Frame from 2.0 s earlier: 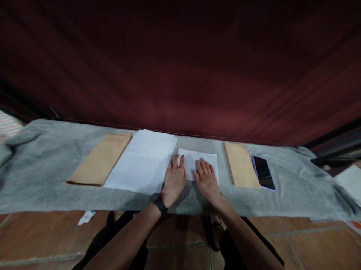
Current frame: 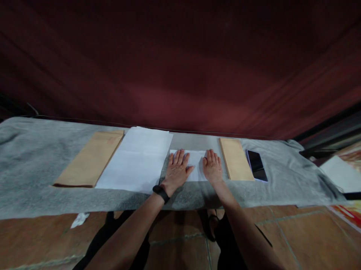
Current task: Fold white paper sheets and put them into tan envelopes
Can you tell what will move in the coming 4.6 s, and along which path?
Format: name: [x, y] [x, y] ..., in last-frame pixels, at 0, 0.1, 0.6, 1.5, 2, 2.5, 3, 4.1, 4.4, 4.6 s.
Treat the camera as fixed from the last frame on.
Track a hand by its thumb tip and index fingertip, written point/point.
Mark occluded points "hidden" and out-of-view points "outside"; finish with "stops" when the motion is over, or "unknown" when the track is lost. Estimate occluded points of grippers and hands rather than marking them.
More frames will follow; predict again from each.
left hand: [192, 167]/[189, 155] [192, 167]/[189, 155] [191, 168]/[189, 156] [187, 169]/[182, 156] [195, 170]/[194, 158] [193, 165]/[189, 154] [188, 164]/[186, 153] [187, 164]/[183, 152] [185, 166]/[180, 154] [184, 167]/[180, 155]
right hand: [206, 159]/[209, 151] [203, 159]/[206, 150] [193, 162]/[193, 153] [200, 161]/[206, 152] [201, 161]/[208, 152] unknown

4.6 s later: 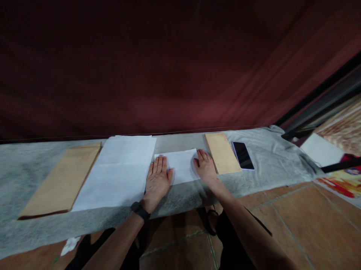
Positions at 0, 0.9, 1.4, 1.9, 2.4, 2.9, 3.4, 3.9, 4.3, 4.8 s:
folded white paper sheet: [178, 167] [181, 160] [169, 156] [181, 159] [181, 171] stops
left hand: [171, 171]/[165, 158] [185, 172]/[182, 154] [166, 158]/[169, 153] [165, 161]/[161, 155] [163, 177]/[164, 165] [172, 176]/[173, 168] [190, 187]/[188, 173] [192, 202]/[191, 183] [179, 184]/[181, 171] [180, 169]/[179, 158]
right hand: [196, 160]/[197, 152] [198, 154]/[194, 156] [193, 156]/[193, 154] [197, 162]/[197, 161] [199, 163]/[198, 154] [186, 176]/[177, 168] [187, 169]/[179, 166] [180, 167]/[176, 159] [181, 171]/[178, 161] [185, 170]/[185, 160]

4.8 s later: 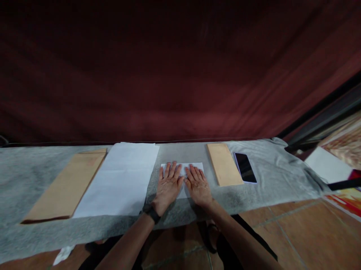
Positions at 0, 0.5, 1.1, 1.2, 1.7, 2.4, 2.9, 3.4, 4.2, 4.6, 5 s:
left hand: [181, 178]/[180, 167] [176, 176]/[169, 165] [175, 177]/[171, 165] [175, 176]/[171, 165] [186, 185]/[187, 172] [180, 177]/[177, 165] [177, 177]/[172, 165] [177, 179]/[177, 166] [179, 178]/[174, 166] [188, 185]/[186, 172] [183, 182]/[180, 169]
right hand: [187, 180]/[186, 170] [197, 175]/[202, 165] [187, 180]/[187, 169] [190, 179]/[190, 168] [191, 179]/[190, 168] [192, 179]/[193, 167] [197, 176]/[201, 166] [181, 182]/[180, 171] [190, 178]/[191, 167] [191, 178]/[191, 167] [194, 177]/[195, 167]

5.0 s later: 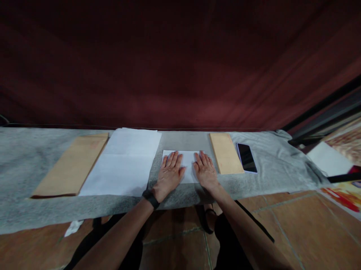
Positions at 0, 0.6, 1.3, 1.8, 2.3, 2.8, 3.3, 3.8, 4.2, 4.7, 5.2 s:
folded white paper sheet: [184, 167] [184, 166] [184, 164] [184, 155] [179, 163] [180, 170] stops
left hand: [184, 168]/[182, 156] [180, 166]/[174, 154] [185, 170]/[181, 155] [175, 156]/[177, 147] [176, 162]/[175, 158] [176, 173]/[172, 160] [169, 172]/[170, 159] [185, 172]/[184, 160] [182, 161]/[180, 150] [187, 179]/[186, 165] [184, 196]/[184, 177]
right hand: [195, 164]/[196, 155] [202, 165]/[206, 158] [201, 162]/[200, 161] [201, 150]/[196, 148] [194, 170]/[192, 169] [201, 162]/[199, 164] [182, 176]/[180, 163] [186, 171]/[183, 161] [191, 167]/[190, 156] [193, 166]/[193, 155] [193, 167]/[195, 156]

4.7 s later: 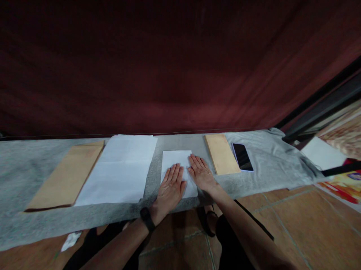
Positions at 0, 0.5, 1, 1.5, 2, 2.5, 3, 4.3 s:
left hand: [184, 182]/[183, 168] [182, 199]/[182, 180] [175, 200]/[177, 185] [167, 200]/[176, 192] [164, 195]/[172, 188] [165, 188]/[168, 186] [160, 196]/[174, 183] [174, 202]/[182, 191]
right hand: [190, 169]/[189, 158] [191, 169]/[192, 158] [182, 188]/[178, 174] [183, 200]/[179, 179] [186, 201]/[179, 181] [191, 185]/[187, 183] [194, 189]/[185, 180] [173, 168]/[171, 157]

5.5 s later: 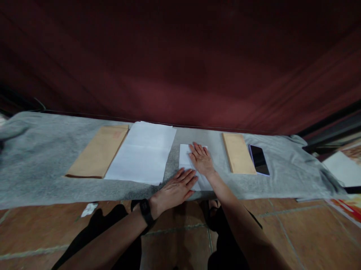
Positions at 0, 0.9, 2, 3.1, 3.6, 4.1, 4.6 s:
left hand: [193, 192]/[198, 180] [197, 179]/[196, 166] [194, 159]/[192, 149] [191, 167]/[192, 156] [186, 167]/[184, 154] [195, 181]/[197, 168] [190, 187]/[190, 169]
right hand: [191, 155]/[190, 146] [200, 158]/[202, 149] [201, 159]/[203, 149] [196, 171]/[196, 160] [207, 170]/[208, 158] [197, 178]/[195, 165] [206, 175]/[205, 162]

